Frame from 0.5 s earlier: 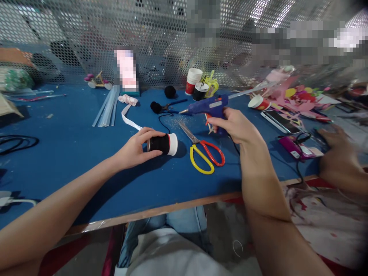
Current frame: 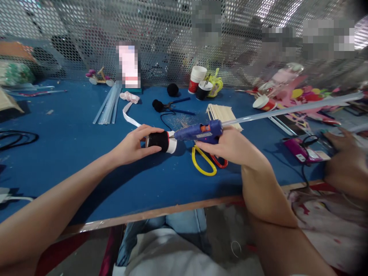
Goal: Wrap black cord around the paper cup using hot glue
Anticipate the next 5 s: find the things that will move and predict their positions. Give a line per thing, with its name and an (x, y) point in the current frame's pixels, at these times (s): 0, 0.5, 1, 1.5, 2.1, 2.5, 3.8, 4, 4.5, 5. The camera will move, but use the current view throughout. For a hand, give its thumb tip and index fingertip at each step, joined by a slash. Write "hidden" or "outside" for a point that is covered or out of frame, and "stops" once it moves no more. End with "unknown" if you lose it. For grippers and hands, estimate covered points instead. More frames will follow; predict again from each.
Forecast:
paper cup wrapped in black cord: (162, 142) (162, 141) (161, 142) (161, 142) (162, 144) (163, 144) (163, 142) (163, 142) (164, 142) (173, 155)
blue hot glue gun: (202, 133) (200, 137) (200, 138) (199, 140) (201, 134) (202, 135) (210, 125) (224, 103) (221, 112) (226, 117)
left hand: (160, 149)/(164, 132) (160, 148)/(163, 132) (160, 149)/(164, 132) (160, 149)/(163, 133) (160, 152)/(165, 134) (160, 154)/(165, 134) (160, 150)/(163, 132) (161, 150)/(163, 131) (161, 151)/(164, 131) (167, 165)/(177, 148)
right hand: (197, 143)/(211, 148) (198, 148)/(209, 150) (197, 148)/(209, 151) (197, 149)/(208, 152) (198, 143)/(209, 148) (198, 144)/(212, 150) (203, 139)/(209, 142) (220, 113)/(222, 111) (221, 115)/(229, 118) (177, 123)/(170, 150)

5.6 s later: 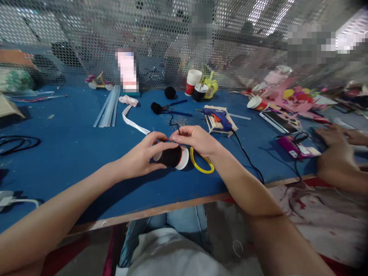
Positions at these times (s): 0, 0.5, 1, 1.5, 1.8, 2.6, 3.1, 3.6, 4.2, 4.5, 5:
paper cup wrapped in black cord: (173, 156) (173, 156) (174, 154) (174, 153) (174, 151) (159, 128) (167, 139) (165, 143) (170, 150) (169, 147) (171, 152)
black cord strand: (178, 130) (184, 136) (182, 135) (181, 125) (180, 123) (179, 126) (174, 117) (174, 117) (178, 121) stops
left hand: (166, 164)/(177, 146) (167, 165)/(168, 145) (167, 167)/(169, 143) (166, 167)/(171, 142) (167, 166)/(170, 140) (159, 139)/(151, 124) (165, 153)/(162, 129) (165, 150)/(162, 132) (168, 161)/(169, 136) (167, 159)/(167, 138) (168, 164)/(168, 143)
right hand: (173, 138)/(173, 140) (199, 107)/(194, 118) (196, 111)/(190, 120) (188, 117)/(185, 126) (186, 119)/(184, 126) (176, 130)/(178, 139) (179, 136)/(172, 125) (176, 142)/(170, 127) (186, 119)/(173, 134) (185, 121)/(170, 137) (188, 116)/(167, 136)

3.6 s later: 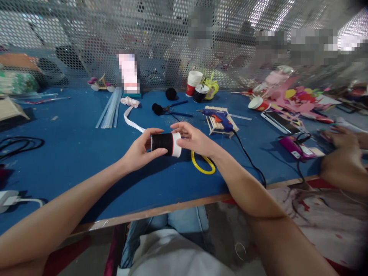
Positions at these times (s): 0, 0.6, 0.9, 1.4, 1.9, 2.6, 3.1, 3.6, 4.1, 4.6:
paper cup wrapped in black cord: (166, 144) (171, 150) (170, 148) (172, 153) (175, 160) (167, 146) (165, 145) stops
blue hot glue gun: (219, 117) (219, 117) (219, 117) (219, 117) (219, 117) (223, 110) (202, 114) (197, 133) stops
black cord strand: (174, 117) (179, 122) (180, 121) (181, 122) (174, 125) stops
left hand: (165, 151)/(163, 132) (169, 162)/(169, 137) (168, 160)/(167, 138) (169, 165)/(169, 144) (172, 168)/(175, 146) (166, 156)/(166, 135) (166, 154)/(164, 134) (164, 150)/(160, 134) (163, 149)/(159, 136) (164, 153)/(162, 134)
right hand: (177, 143)/(171, 128) (187, 119)/(174, 134) (185, 122)/(171, 138) (188, 117)/(168, 136) (183, 120)/(182, 129) (221, 118)/(225, 116) (196, 127)/(197, 127) (192, 143)/(206, 149) (194, 146)/(200, 152) (197, 144)/(201, 149)

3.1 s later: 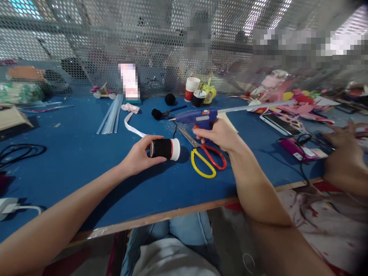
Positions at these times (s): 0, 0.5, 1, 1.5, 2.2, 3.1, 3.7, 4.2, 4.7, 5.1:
blue hot glue gun: (200, 118) (196, 137) (196, 140) (197, 139) (197, 137) (199, 140) (198, 142) (198, 143) (198, 140) (214, 110)
right hand: (195, 131)/(196, 131) (191, 146)/(206, 152) (193, 149)/(199, 155) (196, 147)/(201, 153) (194, 146)/(205, 152) (197, 150)/(214, 156) (196, 151)/(211, 156) (196, 152)/(211, 157) (195, 149)/(208, 154) (211, 116)/(214, 121)

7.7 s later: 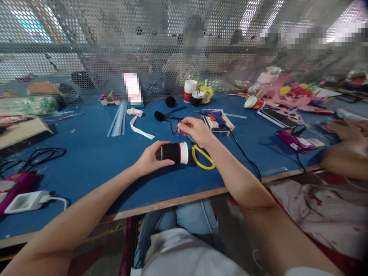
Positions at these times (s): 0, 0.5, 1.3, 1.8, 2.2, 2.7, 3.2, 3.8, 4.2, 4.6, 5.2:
paper cup wrapped in black cord: (174, 153) (175, 154) (174, 152) (174, 150) (171, 151) (173, 152) (178, 159) (170, 151) (168, 149) (165, 146) (164, 145)
blue hot glue gun: (216, 117) (216, 117) (216, 117) (216, 117) (216, 117) (216, 117) (216, 117) (215, 115) (214, 107) (199, 120) (193, 140)
black cord strand: (180, 135) (180, 136) (174, 131) (174, 131) (173, 131) (173, 132) (172, 137) (169, 128) stops
left hand: (174, 163)/(171, 144) (174, 165)/(172, 145) (172, 164)/(173, 143) (169, 160)/(172, 145) (171, 161)/(168, 138) (171, 157)/(170, 143) (176, 167)/(181, 150) (169, 157)/(173, 143) (168, 156)/(171, 141) (164, 153)/(167, 139) (164, 151)/(165, 137)
right hand: (177, 125)/(181, 128) (176, 126)/(180, 130) (173, 134)/(177, 137) (174, 135)/(177, 141) (173, 135)/(178, 140) (172, 133)/(178, 137) (169, 137)/(174, 140) (217, 120)/(219, 120) (215, 117)/(216, 115) (196, 132)/(198, 134) (192, 149)/(201, 151)

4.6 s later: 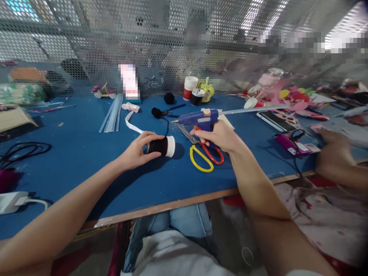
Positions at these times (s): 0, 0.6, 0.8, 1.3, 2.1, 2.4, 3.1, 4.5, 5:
blue hot glue gun: (200, 120) (193, 141) (192, 141) (192, 143) (195, 140) (194, 137) (193, 135) (218, 106) (214, 114)
right hand: (195, 132)/(197, 135) (190, 150)/(199, 152) (190, 150)/(194, 151) (191, 150)/(193, 149) (193, 148)/(197, 150) (192, 144)/(201, 150) (191, 144)/(205, 152) (214, 109)/(220, 117) (214, 115)/(218, 115)

